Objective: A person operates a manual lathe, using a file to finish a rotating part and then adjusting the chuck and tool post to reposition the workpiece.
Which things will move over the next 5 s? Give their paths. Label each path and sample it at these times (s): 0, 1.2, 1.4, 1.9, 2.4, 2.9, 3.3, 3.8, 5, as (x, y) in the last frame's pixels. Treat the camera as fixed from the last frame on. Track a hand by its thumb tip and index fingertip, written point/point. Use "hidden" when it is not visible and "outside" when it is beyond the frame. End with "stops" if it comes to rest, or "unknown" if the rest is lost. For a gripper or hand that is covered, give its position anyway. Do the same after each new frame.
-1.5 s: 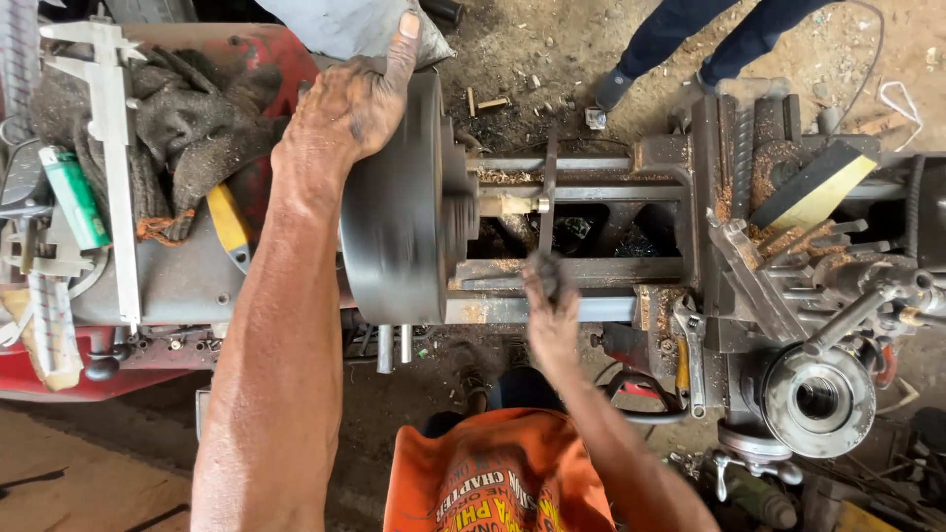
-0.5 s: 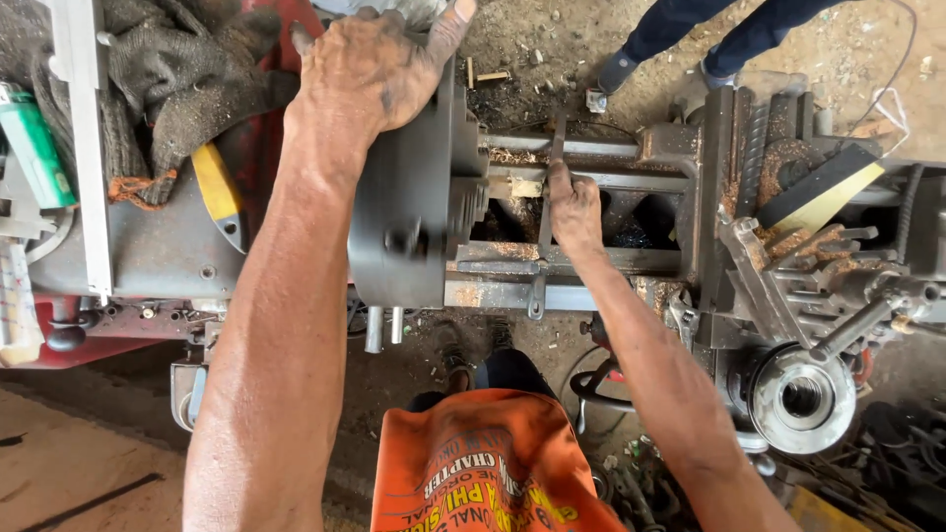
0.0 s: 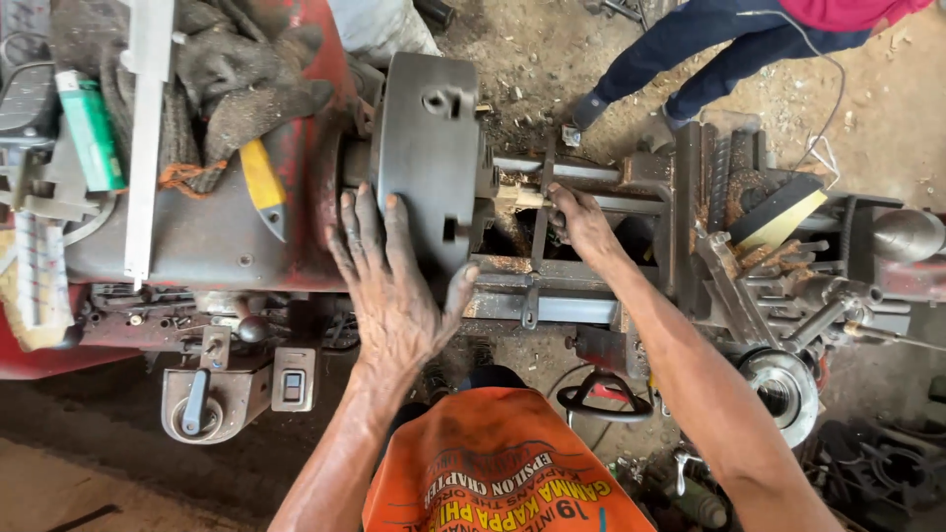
large steel lathe chuck: (432, 170) (394, 184) stops
small brass bushing: hidden hidden outside (798, 460) (856, 492) (852, 489) (804, 414) hidden hidden
round steel pulley: (774, 396) (774, 396) (774, 396) (774, 396) (774, 396) (774, 396) (774, 396) (775, 404) (792, 410)
left hand: (474, 263)/(393, 195) (503, 215)/(501, 215) (517, 214)/(526, 193) (778, 453)/(787, 445) (832, 482)/(816, 467) (839, 484)/(830, 480) (809, 421)/(804, 417) (753, 406)/(757, 406) (764, 408)/(767, 411)
right hand: (556, 183)/(548, 209) outside outside (784, 466)/(833, 464) (883, 507)/(916, 501) (879, 509)/(892, 496) (834, 454)/(826, 443) (795, 446)/(781, 445) (811, 447)/(795, 454)

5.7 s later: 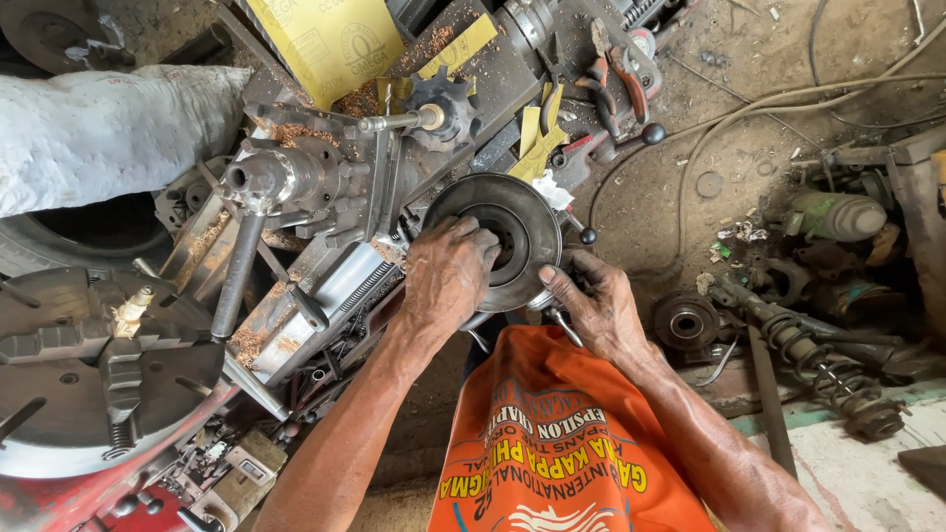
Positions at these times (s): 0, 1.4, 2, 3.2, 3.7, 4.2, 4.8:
left hand: (500, 249)/(492, 253) (473, 267)/(473, 275) (470, 276)/(472, 276) (493, 256)/(496, 261) (474, 254)/(461, 272) (482, 251)/(480, 268) (492, 265)/(494, 272)

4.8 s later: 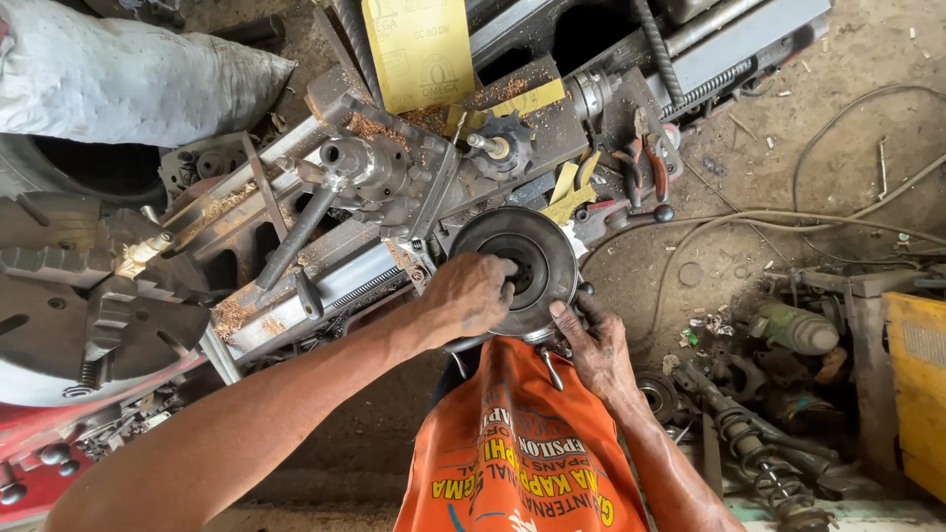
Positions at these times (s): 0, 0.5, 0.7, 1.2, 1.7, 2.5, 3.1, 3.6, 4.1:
left hand: (510, 291)/(508, 298) (514, 291)/(513, 291) (495, 296)/(491, 301) (529, 294)/(526, 295) (504, 292)/(493, 303) (520, 282)/(519, 282) (517, 273)/(519, 276) (440, 309)/(485, 297) (332, 398)/(333, 352)
right hand: (544, 304)/(546, 316) (576, 293)/(570, 314) (585, 292)/(577, 312) (575, 295)/(570, 313) (575, 297)/(570, 314) (596, 290)/(582, 303) (617, 290)/(604, 311) (566, 346)/(578, 306) (382, 428)/(372, 383)

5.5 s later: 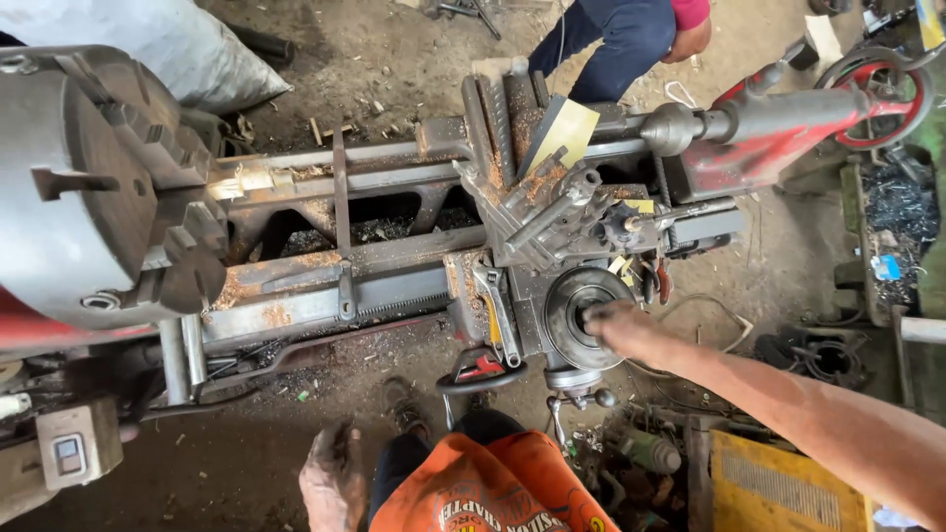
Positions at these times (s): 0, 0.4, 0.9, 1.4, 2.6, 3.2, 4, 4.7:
round steel pulley: (590, 316) (590, 316) (590, 316) (591, 337) (602, 318) (595, 315) stops
left hand: (353, 431)/(350, 424) (417, 414)/(415, 402) (440, 405)/(435, 394) (468, 392)/(464, 383) (579, 316)/(563, 326) (575, 321)/(567, 322) (561, 317)/(555, 326) (567, 328)/(565, 329)
right hand: (591, 327)/(585, 316) (600, 340)/(603, 325) (611, 335)/(585, 315) (609, 332)/(588, 331) (649, 328)/(629, 333) (653, 326)/(635, 341) (644, 329)/(634, 346) (652, 322)/(636, 338)

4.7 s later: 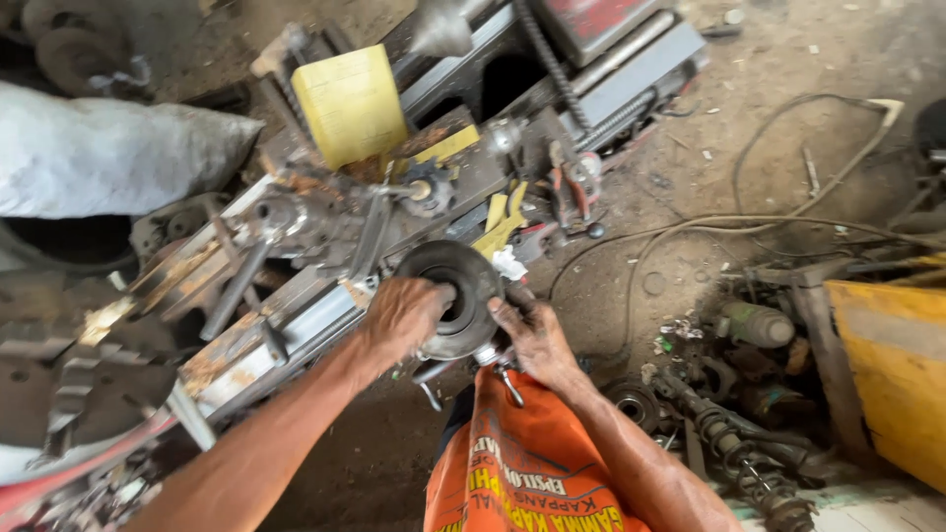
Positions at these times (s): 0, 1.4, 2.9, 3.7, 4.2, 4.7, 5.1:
left hand: (434, 311)/(439, 310) (439, 305)/(442, 302) (435, 306)/(437, 312) (436, 296)/(429, 304) (448, 321)/(448, 312) (447, 298)/(450, 302) (464, 319)/(454, 309)

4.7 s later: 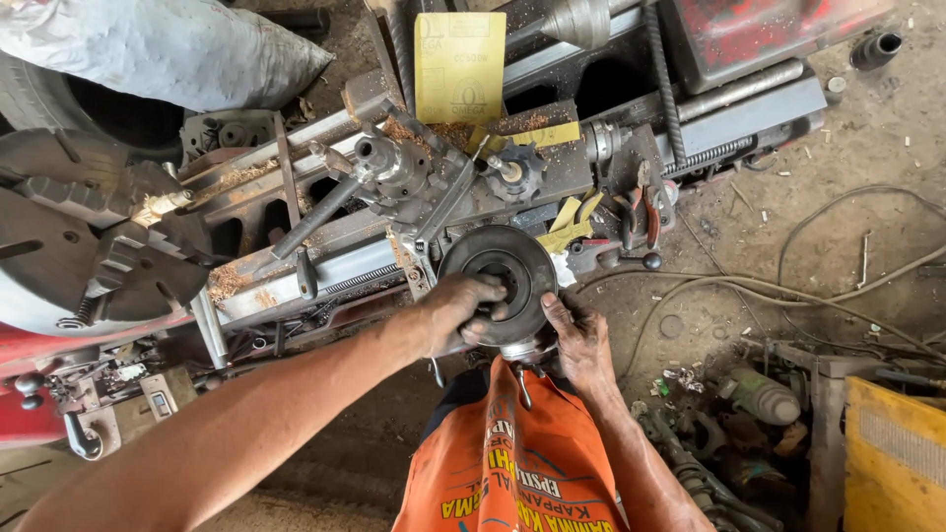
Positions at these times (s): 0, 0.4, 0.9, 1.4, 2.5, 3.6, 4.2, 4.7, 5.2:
small brass bushing: hidden hidden hidden hidden (360, 392) (361, 411) (371, 418) (347, 426) (358, 422)
round steel pulley: (497, 284) (494, 282) (497, 284) (494, 285) (477, 345) (443, 367) (464, 361) (449, 363) (445, 368)
left hand: (501, 288)/(501, 293) (508, 313)/(497, 299) (498, 304)/(490, 306) (480, 306)/(484, 301) (348, 418)/(363, 387) (363, 444)/(358, 408) (380, 471)/(362, 416) (356, 469)/(347, 421) (343, 484)/(384, 411)
right hand: (536, 293)/(536, 297) (538, 297)/(538, 305) (531, 296)/(535, 304) (514, 332)/(540, 296) (499, 342)/(497, 300) (454, 371)/(467, 321) (480, 365)/(484, 329) (460, 367)/(473, 323) (451, 376)/(471, 319)

